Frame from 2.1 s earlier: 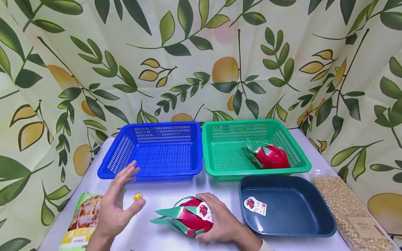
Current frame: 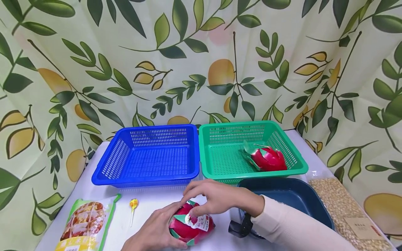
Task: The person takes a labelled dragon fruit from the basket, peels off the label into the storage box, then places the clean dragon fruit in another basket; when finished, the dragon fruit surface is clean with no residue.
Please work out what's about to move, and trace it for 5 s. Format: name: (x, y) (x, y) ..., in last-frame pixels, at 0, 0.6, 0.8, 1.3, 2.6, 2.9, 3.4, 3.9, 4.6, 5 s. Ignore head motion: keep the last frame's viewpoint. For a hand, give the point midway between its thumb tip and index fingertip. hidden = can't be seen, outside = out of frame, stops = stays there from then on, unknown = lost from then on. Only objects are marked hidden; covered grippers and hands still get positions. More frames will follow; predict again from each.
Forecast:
white fruit label sticker: (199, 222) (199, 221) (198, 221) (199, 221) (200, 222) (200, 222) (202, 220) (231, 200) (281, 211) (274, 206)
right hand: (186, 212) (188, 218) (189, 218) (191, 218) (196, 217) (197, 219) (201, 218) (230, 193) (282, 209) (280, 206)

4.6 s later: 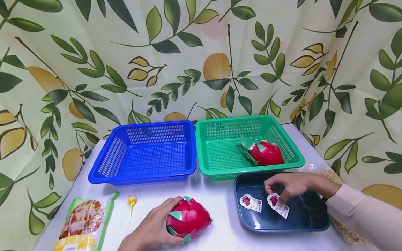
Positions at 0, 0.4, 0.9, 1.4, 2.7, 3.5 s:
red dragon fruit: (188, 218) (188, 218) (188, 219) (189, 219) (193, 212) (212, 154)
white fruit label sticker: (278, 205) (271, 200) stops
left hand: (187, 222) (186, 222) (188, 222) (188, 221) (190, 215) (210, 155)
right hand: (279, 204) (277, 201) (269, 202) (271, 194) (299, 164) (302, 167)

